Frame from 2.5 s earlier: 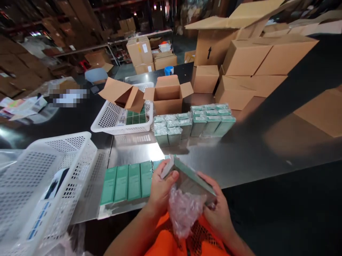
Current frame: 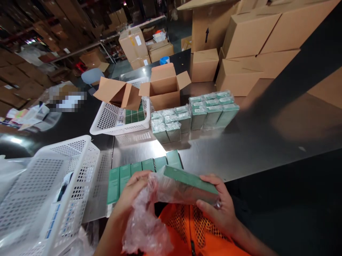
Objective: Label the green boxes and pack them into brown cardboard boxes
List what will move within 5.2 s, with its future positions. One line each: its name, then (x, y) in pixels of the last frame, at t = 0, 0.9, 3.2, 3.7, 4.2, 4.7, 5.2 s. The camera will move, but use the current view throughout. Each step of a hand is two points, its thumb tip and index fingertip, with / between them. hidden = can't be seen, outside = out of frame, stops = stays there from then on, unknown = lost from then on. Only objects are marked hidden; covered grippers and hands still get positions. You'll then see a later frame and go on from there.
green box: (188, 186) (183, 207) hidden hidden hidden (195, 188) (192, 160)
crumpled clear plastic wrap: hidden (173, 247) hidden hidden hidden (153, 210) (187, 231)
right hand: (198, 197)/(200, 180) (203, 208)/(193, 184) unknown

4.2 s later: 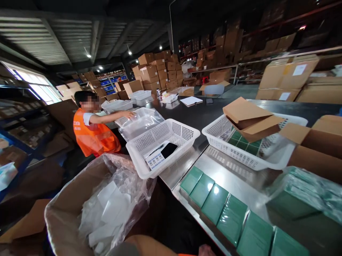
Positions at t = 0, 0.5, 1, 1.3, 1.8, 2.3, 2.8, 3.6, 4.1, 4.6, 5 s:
green box: (339, 230) (339, 230) (339, 230) (339, 230) (339, 230) (340, 249) outside outside outside outside outside
crumpled clear plastic wrap: hidden (213, 253) outside outside outside outside outside outside (214, 249) (193, 214) (189, 212)

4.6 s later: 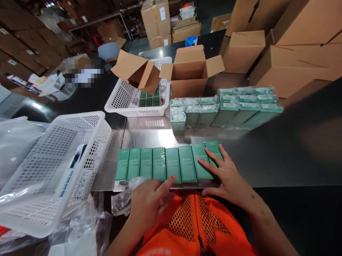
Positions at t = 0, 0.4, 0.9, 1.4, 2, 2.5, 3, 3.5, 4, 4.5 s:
green box: (178, 123) (178, 123) (178, 123) (180, 128) (178, 174) (174, 174) (175, 168) (223, 175) (234, 162) hidden
crumpled clear plastic wrap: (126, 199) (130, 193) (127, 193) (119, 202) (174, 207) (173, 214) (177, 222) (163, 199) (183, 214) (160, 197)
left hand: (168, 191)/(173, 175) (172, 181)/(166, 162) (168, 184)/(161, 163) (161, 186)/(156, 200) (169, 170)/(174, 159) (172, 179)/(174, 169) (183, 193)/(182, 181) (206, 221)/(205, 198) (198, 223)/(188, 232) (195, 233)/(185, 229)
right hand: (202, 190)/(199, 159) (190, 181)/(188, 160) (187, 178)/(184, 162) (178, 130)/(175, 118) (189, 196)/(189, 171) (189, 198)/(186, 184) (202, 201)/(191, 202) unknown

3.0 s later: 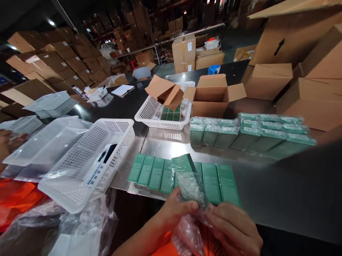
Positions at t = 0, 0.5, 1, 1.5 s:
green box: (189, 181) (241, 202) (255, 192) hidden
crumpled clear plastic wrap: (188, 235) (173, 211) (194, 232) (171, 208)
left hand: (197, 205)/(196, 196) (218, 246)/(219, 222) (210, 246)/(198, 253) outside/(193, 251)

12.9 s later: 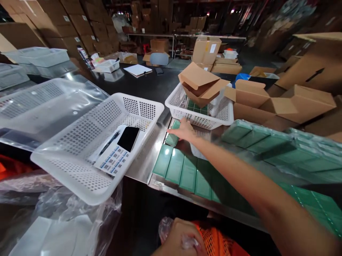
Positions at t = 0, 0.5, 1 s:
green box: (235, 132) (249, 136) (230, 184)
right hand: (167, 130)/(179, 122) (225, 130)/(229, 112) (254, 194)/(262, 168)

